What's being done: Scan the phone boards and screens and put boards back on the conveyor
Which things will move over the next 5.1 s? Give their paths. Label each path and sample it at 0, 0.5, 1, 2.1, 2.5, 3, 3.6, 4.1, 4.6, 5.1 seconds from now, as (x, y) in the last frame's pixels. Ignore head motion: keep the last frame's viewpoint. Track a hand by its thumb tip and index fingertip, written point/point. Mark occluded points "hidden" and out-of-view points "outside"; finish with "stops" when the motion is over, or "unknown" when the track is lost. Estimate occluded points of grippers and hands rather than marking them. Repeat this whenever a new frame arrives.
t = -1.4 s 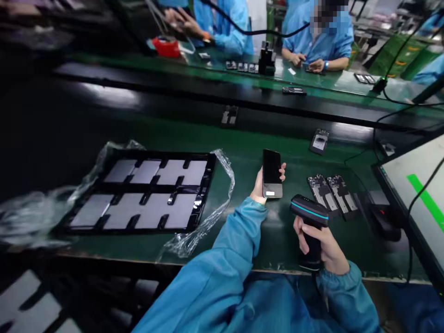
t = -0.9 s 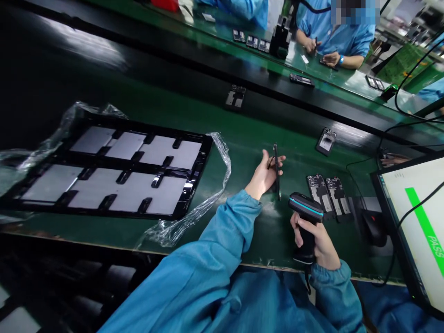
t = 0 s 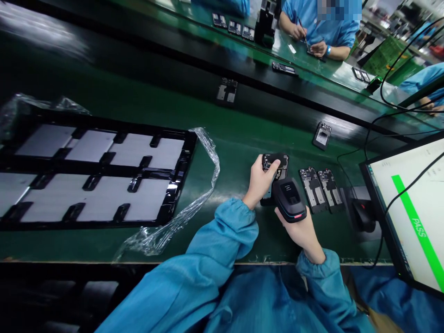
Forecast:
black handheld barcode scanner: (289, 200) (283, 197) (294, 202) (262, 211) (260, 214) (258, 215) (254, 203) (255, 202) (258, 208) (256, 212)
black phone with exposed board: (273, 176) (278, 168) (273, 171) (263, 165) (263, 164) (262, 162) stops
left hand: (277, 160)/(274, 164) (267, 159)/(270, 165) (266, 162)/(260, 158) (258, 159)/(240, 144) (255, 156)/(237, 139) (252, 153)/(230, 133) (251, 154)/(229, 132) stops
right hand: (274, 213)/(279, 212) (268, 212)/(273, 202) (273, 218)/(280, 223) (254, 230)/(252, 202) (252, 234)/(249, 202) (250, 236)/(246, 206) (243, 224)/(246, 219) (241, 225)/(245, 220) (245, 233)/(243, 212) (242, 236)/(243, 204)

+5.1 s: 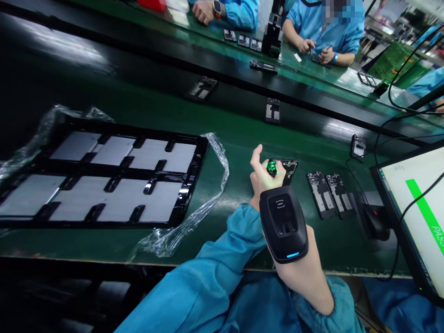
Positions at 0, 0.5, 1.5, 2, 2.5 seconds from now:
black handheld barcode scanner: (283, 224) (280, 214) (303, 202) (296, 189) (294, 192)
black phone with exposed board: (287, 171) (288, 169) (280, 191) (355, 134) (355, 134)
left hand: (277, 165)/(257, 146) (279, 166)/(257, 146) (284, 188)/(273, 155) (194, 150)/(195, 145) unknown
right hand: (270, 248)/(270, 215) (265, 233)/(271, 230) (291, 208)/(293, 196) (287, 189)/(281, 187) (289, 198)/(283, 194)

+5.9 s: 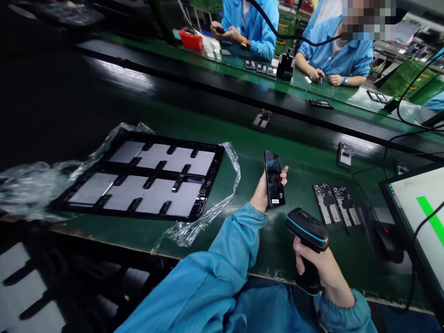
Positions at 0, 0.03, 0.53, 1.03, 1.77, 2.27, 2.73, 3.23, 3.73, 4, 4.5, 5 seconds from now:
black handheld barcode scanner: (307, 237) (307, 237) (297, 201) (303, 226) (300, 218) (318, 225) (313, 240) (297, 240) (309, 214) (303, 201) (310, 209) (308, 210)
black phone with exposed board: (274, 178) (274, 178) (282, 180) (288, 195) (296, 189) (296, 194) (300, 194) (300, 192) (282, 206) (284, 222) (291, 224) (291, 224)
left hand: (272, 165)/(285, 166) (272, 165)/(285, 166) (278, 171)/(287, 178) (289, 182)/(283, 182) (285, 181)/(289, 182) (289, 185)/(285, 177) (293, 186)/(279, 170) (293, 187)/(280, 170) (291, 198)/(284, 176) (289, 193)/(287, 186) (188, 171)/(180, 165) (192, 139)/(193, 135)
right hand: (296, 245)/(296, 252) (296, 245)/(296, 252) (284, 206)/(290, 199) (297, 244)/(304, 246) (288, 233)/(291, 225) (299, 237)/(305, 244) (300, 257)/(299, 243) (292, 262)/(283, 246) (302, 225)/(301, 213) (304, 217)/(303, 209) (302, 209)/(298, 204) (301, 214)/(296, 207)

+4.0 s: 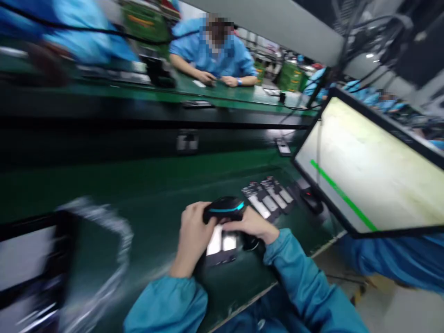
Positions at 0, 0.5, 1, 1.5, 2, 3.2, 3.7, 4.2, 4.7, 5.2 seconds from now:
black handheld barcode scanner: (226, 213) (240, 215) (238, 217) (238, 217) hidden (274, 224) (263, 228) (249, 234) (248, 245) (252, 242)
black phone with exposed board: (221, 244) (260, 155) stops
black phone with exposed board: (187, 142) (187, 142) (187, 142) (187, 142) (187, 142) (233, 144) (203, 171) (222, 209) (222, 205) (215, 207)
flat white phone battery: hidden hidden hidden (197, 194) (210, 203) (261, 158) stops
left hand: (213, 211)/(209, 203) outside outside (193, 193)/(192, 179) (207, 205)/(202, 192) (253, 146)/(242, 140) (197, 162)/(209, 158) (207, 198)/(224, 196) (207, 195)/(214, 197) (191, 196)/(215, 190)

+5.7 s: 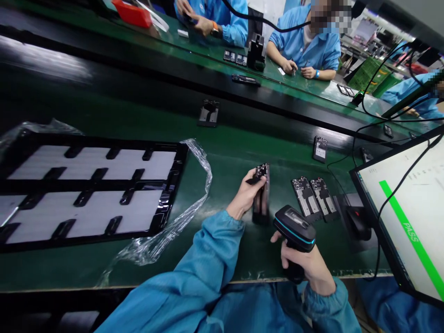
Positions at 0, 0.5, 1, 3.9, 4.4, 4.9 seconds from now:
black handheld barcode scanner: (295, 233) (278, 218) (268, 213) (282, 203) (286, 208) hidden
black phone with exposed board: (261, 192) (264, 188) (265, 182) (277, 228) stops
left hand: (266, 175)/(264, 173) (269, 179)/(263, 180) (256, 176)/(261, 180) unknown
right hand: (280, 249)/(279, 245) (266, 234)/(271, 227) (254, 230)/(258, 222) (276, 223)/(275, 211) (282, 219)/(279, 208) unknown

